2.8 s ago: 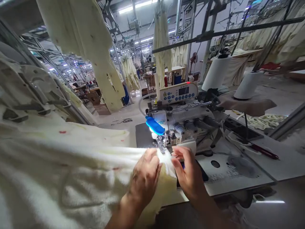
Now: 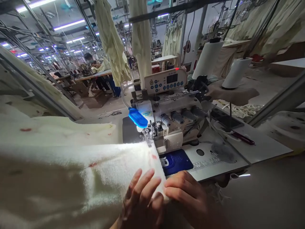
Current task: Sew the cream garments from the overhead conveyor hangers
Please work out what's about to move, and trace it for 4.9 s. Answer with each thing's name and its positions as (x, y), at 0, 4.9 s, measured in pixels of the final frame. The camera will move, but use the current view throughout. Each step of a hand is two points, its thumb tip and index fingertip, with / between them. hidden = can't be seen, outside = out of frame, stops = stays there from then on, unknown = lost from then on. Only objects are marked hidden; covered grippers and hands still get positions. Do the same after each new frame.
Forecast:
left hand: (158, 196)/(161, 192) outside
right hand: (171, 191)/(166, 195) (119, 201)/(123, 200)

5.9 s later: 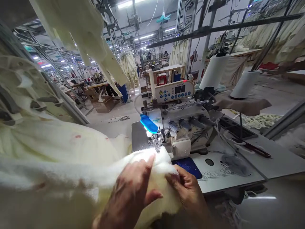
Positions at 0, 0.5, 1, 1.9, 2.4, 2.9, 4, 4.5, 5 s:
cream fleece garment with red print: (86, 188) (88, 184) (87, 182) (91, 190) (91, 190) (90, 188) hidden (93, 169) (98, 152)
left hand: (157, 181)/(156, 164) (149, 150)/(146, 157) (147, 146)/(146, 151) (167, 210)/(174, 201) (169, 206)/(171, 200) (149, 177)/(161, 163) unknown
right hand: (167, 178)/(164, 184) (166, 159)/(167, 157) (163, 156)/(162, 152) (175, 204)/(181, 219) (181, 201)/(174, 198) (174, 174)/(169, 173) (200, 171)/(198, 164) unknown

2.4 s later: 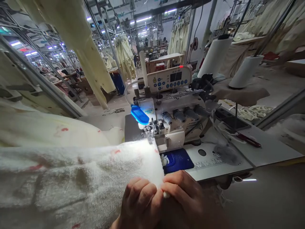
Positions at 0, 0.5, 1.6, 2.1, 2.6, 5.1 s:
cream fleece garment with red print: (86, 181) (85, 179) hidden (88, 161) (92, 145) hidden
left hand: (159, 197)/(161, 191) (140, 169)/(153, 155) unknown
right hand: (171, 192)/(164, 190) (166, 166)/(161, 165) (192, 162)/(191, 156) unknown

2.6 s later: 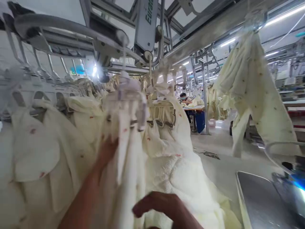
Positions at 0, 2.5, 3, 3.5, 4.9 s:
cream fleece garment with red print: hidden hidden hidden (183, 226) (207, 203)

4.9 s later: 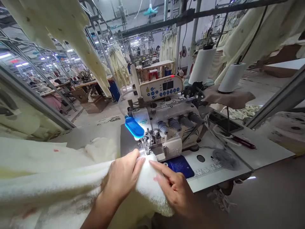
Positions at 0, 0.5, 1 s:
cream fleece garment with red print: (76, 188) (87, 187) (81, 207)
left hand: (141, 158)/(137, 166) (151, 191)/(157, 179) (155, 213)/(161, 205)
right hand: (157, 175)/(151, 163) (161, 185)/(160, 166) (162, 210)/(171, 224)

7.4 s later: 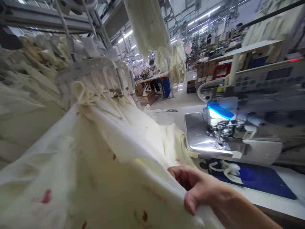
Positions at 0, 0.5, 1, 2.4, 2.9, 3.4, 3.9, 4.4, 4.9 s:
cream fleece garment with red print: (105, 175) (130, 145) (152, 140) (166, 138) (166, 143) (167, 146) (169, 145) (172, 139) (172, 136)
right hand: (188, 207)/(177, 188) (207, 155)/(212, 163) (236, 144)/(236, 141) (234, 154)/(225, 140) (225, 170)/(225, 176) (238, 193)/(246, 213) (259, 192)/(251, 180) (268, 187)/(257, 184) (258, 177)/(242, 168)

